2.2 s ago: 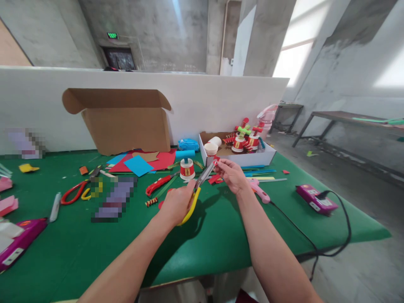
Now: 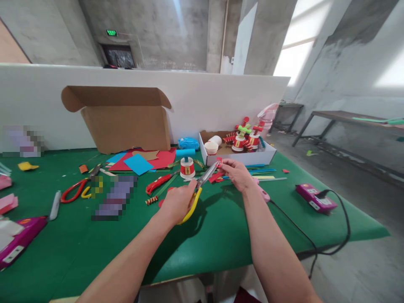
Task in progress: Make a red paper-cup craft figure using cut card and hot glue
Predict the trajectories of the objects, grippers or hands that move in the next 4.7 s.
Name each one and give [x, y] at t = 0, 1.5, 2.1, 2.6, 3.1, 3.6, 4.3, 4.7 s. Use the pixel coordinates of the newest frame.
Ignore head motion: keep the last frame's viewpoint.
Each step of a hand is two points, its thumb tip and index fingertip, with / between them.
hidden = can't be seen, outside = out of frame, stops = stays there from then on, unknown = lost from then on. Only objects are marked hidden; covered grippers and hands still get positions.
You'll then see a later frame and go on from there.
yellow-handled scissors: [199, 187] [199, 187] [197, 185] [178, 166] [183, 171] [182, 171] [180, 168] [173, 165]
small red card piece: [220, 161] [221, 161] [222, 161] [204, 169] [201, 172] [198, 173] [199, 170] [196, 155]
left hand: [190, 195]/[195, 187] [190, 196]/[195, 188] [190, 194]/[196, 184] [197, 167]/[189, 159] [201, 172]/[193, 163] [199, 172]/[191, 163] [196, 172]/[189, 162] [189, 167]/[181, 159]
right hand: [218, 164]/[217, 165] [219, 164]/[219, 165] [221, 162]/[221, 161] [204, 170]/[207, 170] [201, 171]/[204, 173] [200, 170]/[201, 173] [199, 169]/[198, 171] [195, 157]/[196, 158]

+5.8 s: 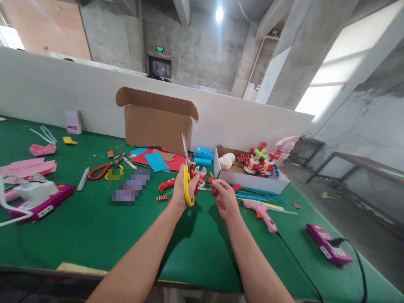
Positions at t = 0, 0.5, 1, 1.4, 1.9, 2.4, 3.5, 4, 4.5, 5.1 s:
yellow-handled scissors: [187, 169] [196, 178] [195, 177] [201, 179] [214, 192] stops
small red card piece: [211, 179] [211, 183] [210, 184] [217, 181] [235, 178] [234, 180] stops
left hand: [202, 173]/[196, 166] [212, 184]/[206, 173] [211, 184]/[205, 173] [209, 188]/[208, 176] [207, 200]/[215, 191] stops
right hand: [212, 180]/[214, 183] [212, 184]/[215, 187] [219, 179]/[211, 184] [217, 181]/[218, 183] [236, 178]/[238, 181] stops

